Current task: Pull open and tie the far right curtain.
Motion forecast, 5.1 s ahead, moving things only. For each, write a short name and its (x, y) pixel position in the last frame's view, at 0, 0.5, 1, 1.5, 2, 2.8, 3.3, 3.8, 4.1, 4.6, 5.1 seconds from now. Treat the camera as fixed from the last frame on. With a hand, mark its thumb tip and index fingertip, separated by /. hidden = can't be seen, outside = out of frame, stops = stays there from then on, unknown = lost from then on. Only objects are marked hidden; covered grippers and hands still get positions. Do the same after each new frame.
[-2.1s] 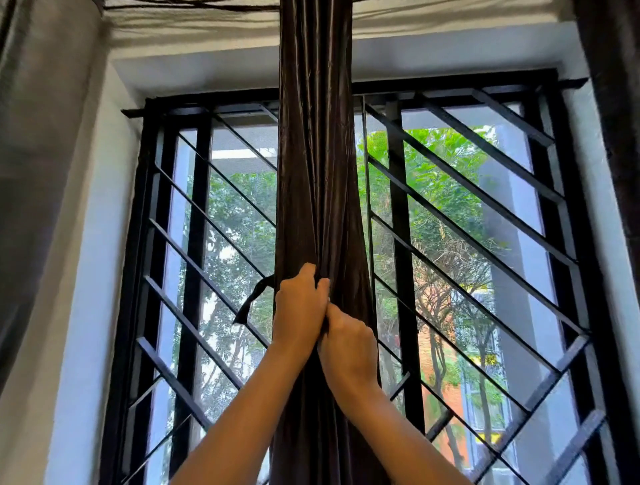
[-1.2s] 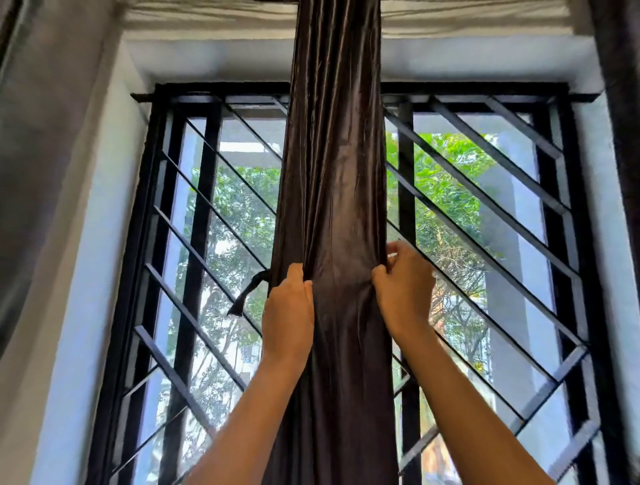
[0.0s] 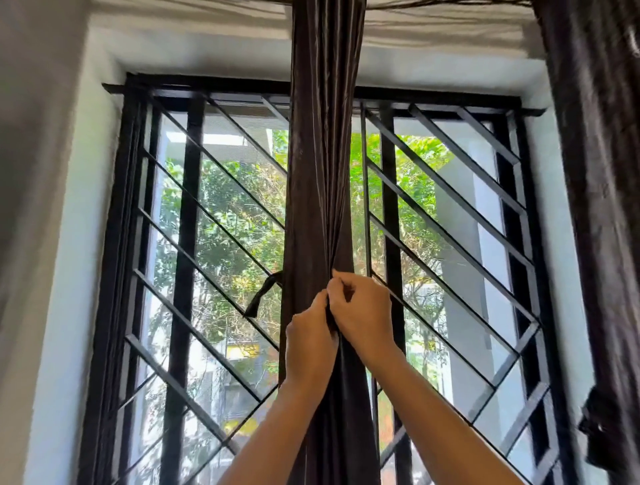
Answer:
dark brown curtain: (319, 260) (326, 270) (318, 268) (334, 259) (337, 253) (331, 245) (325, 244) (319, 250) (318, 254) (322, 254) (325, 256)
dark fabric tieback strap: (264, 289) (264, 289) (264, 289) (304, 291) (322, 290) (353, 262) (344, 263) (321, 268) stops
left hand: (330, 312)/(336, 292) (308, 327)/(310, 329) (298, 301)/(291, 298) (324, 306)/(325, 281) (344, 304)/(339, 267) (329, 267)/(348, 288) (324, 260)/(333, 278) (303, 266)/(312, 280) (303, 269)/(309, 291) (305, 268)/(311, 282) (307, 266)/(321, 282)
right hand: (333, 276)/(326, 278) (354, 285)/(357, 276) (356, 310)/(353, 275) (348, 305)/(355, 265) (352, 313)/(342, 274) (359, 255)/(342, 276) (348, 249)/(337, 276) (335, 263)/(326, 273) (334, 268)/(327, 276) (343, 267)/(333, 276) (341, 265)/(339, 272)

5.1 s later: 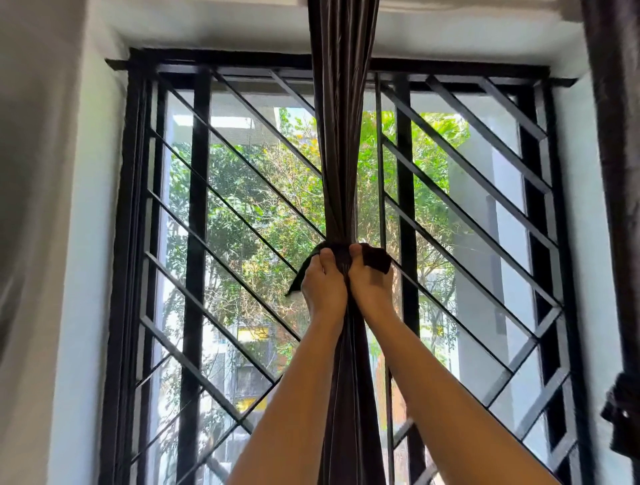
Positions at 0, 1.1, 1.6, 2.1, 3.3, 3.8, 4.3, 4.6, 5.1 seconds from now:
dark fabric tieback strap: (340, 252) (341, 248) (340, 245) (342, 245) (357, 252) (352, 269) (346, 257) (346, 256) (345, 250)
left hand: (322, 247)/(337, 263) (319, 243)/(338, 266) (340, 243)/(347, 265) (315, 228)/(341, 277) (348, 238)/(344, 264) (353, 243)/(332, 241) (345, 263)/(323, 261) (346, 264)/(325, 259) (342, 262)/(325, 258)
right hand: (358, 246)/(354, 253) (356, 237)/(355, 246) (352, 235)/(350, 246) (349, 234)/(367, 251) (368, 274)/(363, 276) (338, 272)/(350, 283) (344, 248)/(346, 268) (351, 241)/(335, 257) (352, 240)/(338, 251)

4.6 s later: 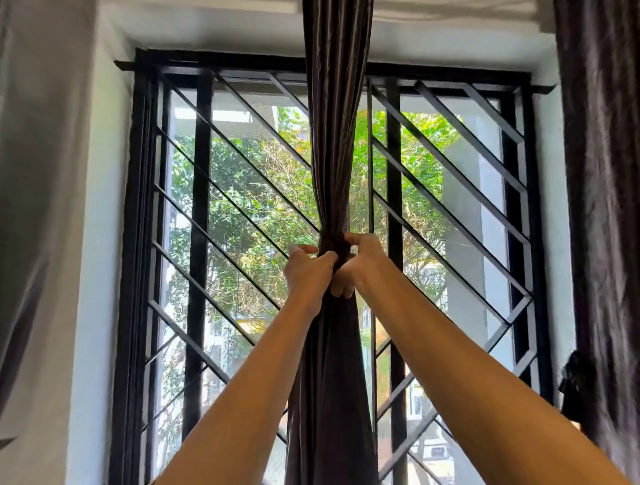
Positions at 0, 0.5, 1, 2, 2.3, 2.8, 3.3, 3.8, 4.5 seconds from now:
dark brown curtain: (333, 230) (332, 219) (341, 215) (354, 241) (352, 244) (350, 258) (341, 256) (341, 256) hidden
dark fabric tieback strap: (335, 247) (334, 242) (341, 250) (355, 240) (352, 249) (351, 253) (341, 238) (341, 238) hidden
left hand: (334, 254)/(316, 249) (330, 251)/(315, 248) (345, 228)/(340, 223) (355, 190)/(351, 189) (360, 195)/(354, 193) (377, 208)/(368, 196) (417, 243)/(409, 229) (497, 240)/(486, 231) outside/(629, 161)
right hand: (338, 234)/(325, 248) (339, 233)/(327, 242) (336, 256)/(340, 254) (360, 269)/(382, 273) (353, 280)/(362, 285) (355, 280)/(366, 287) (432, 276)/(439, 273) (564, 240)/(564, 244) outside

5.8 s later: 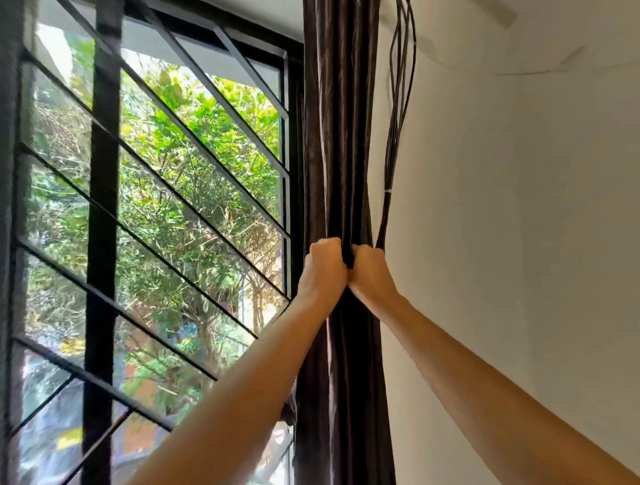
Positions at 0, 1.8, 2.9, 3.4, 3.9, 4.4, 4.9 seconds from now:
dark brown curtain: (344, 245) (338, 357) (339, 345) (336, 345) (333, 341) (334, 337) (344, 333)
left hand: (333, 261)/(340, 259) (329, 398)/(318, 354) (344, 404)/(346, 414) (330, 402)/(334, 411) (341, 400)/(335, 406) (322, 409)/(320, 407) (330, 414)/(324, 405)
right hand: (348, 263)/(345, 275) (337, 410)/(315, 415) (328, 421)/(322, 418) (322, 437)/(321, 409) (313, 461)/(317, 421) (361, 405)/(357, 390) (369, 372)/(373, 359)

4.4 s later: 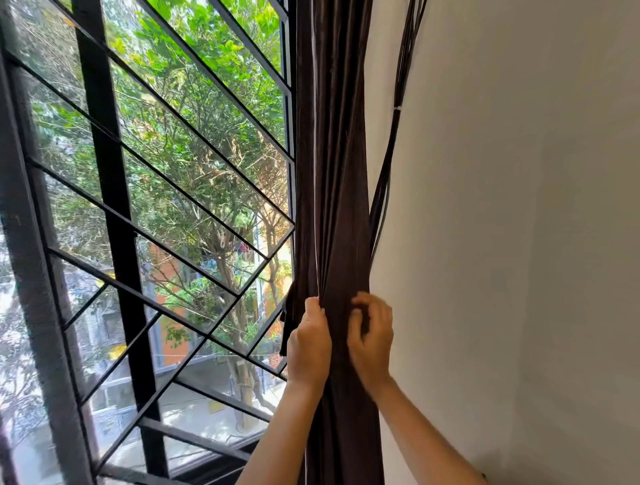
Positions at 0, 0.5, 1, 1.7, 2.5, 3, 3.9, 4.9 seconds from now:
dark fabric tieback strap: (288, 320) (288, 320) (288, 320) (288, 320) (292, 331) (308, 333) (335, 330) (345, 306)
left hand: (323, 311)/(321, 309) (329, 314)/(325, 308) (338, 316)/(345, 312) (328, 307)/(344, 311) (318, 331)/(315, 316) (335, 334)/(333, 313) (342, 355)/(324, 304) (338, 316)/(337, 313)
right hand: (357, 308)/(354, 297) (367, 283)/(371, 272) (349, 324)/(347, 299) (348, 332)/(350, 307) (331, 333)/(331, 324) (338, 331)/(342, 303) (327, 331)/(331, 310) (355, 304)/(350, 305)

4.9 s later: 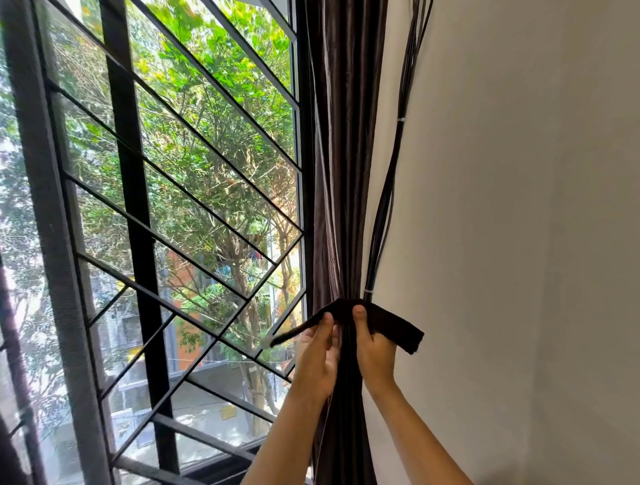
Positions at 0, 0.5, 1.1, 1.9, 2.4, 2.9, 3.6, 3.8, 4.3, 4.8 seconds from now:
left hand: (340, 320)/(339, 317) (321, 304)/(331, 313) (320, 303)/(325, 312) (320, 303)/(329, 317) (320, 300)/(335, 310) (323, 299)/(341, 314) (333, 297)/(345, 325) (335, 301)/(346, 325) (345, 319)/(334, 323) (339, 319)/(319, 315)
right hand: (356, 308)/(352, 310) (351, 306)/(347, 301) (351, 302)/(347, 308) (349, 301)/(349, 304) (349, 300)/(347, 304) (343, 300)/(341, 302) (340, 303)/(336, 301) (346, 306)/(344, 303) (341, 299)/(348, 300) (341, 295)/(351, 303)

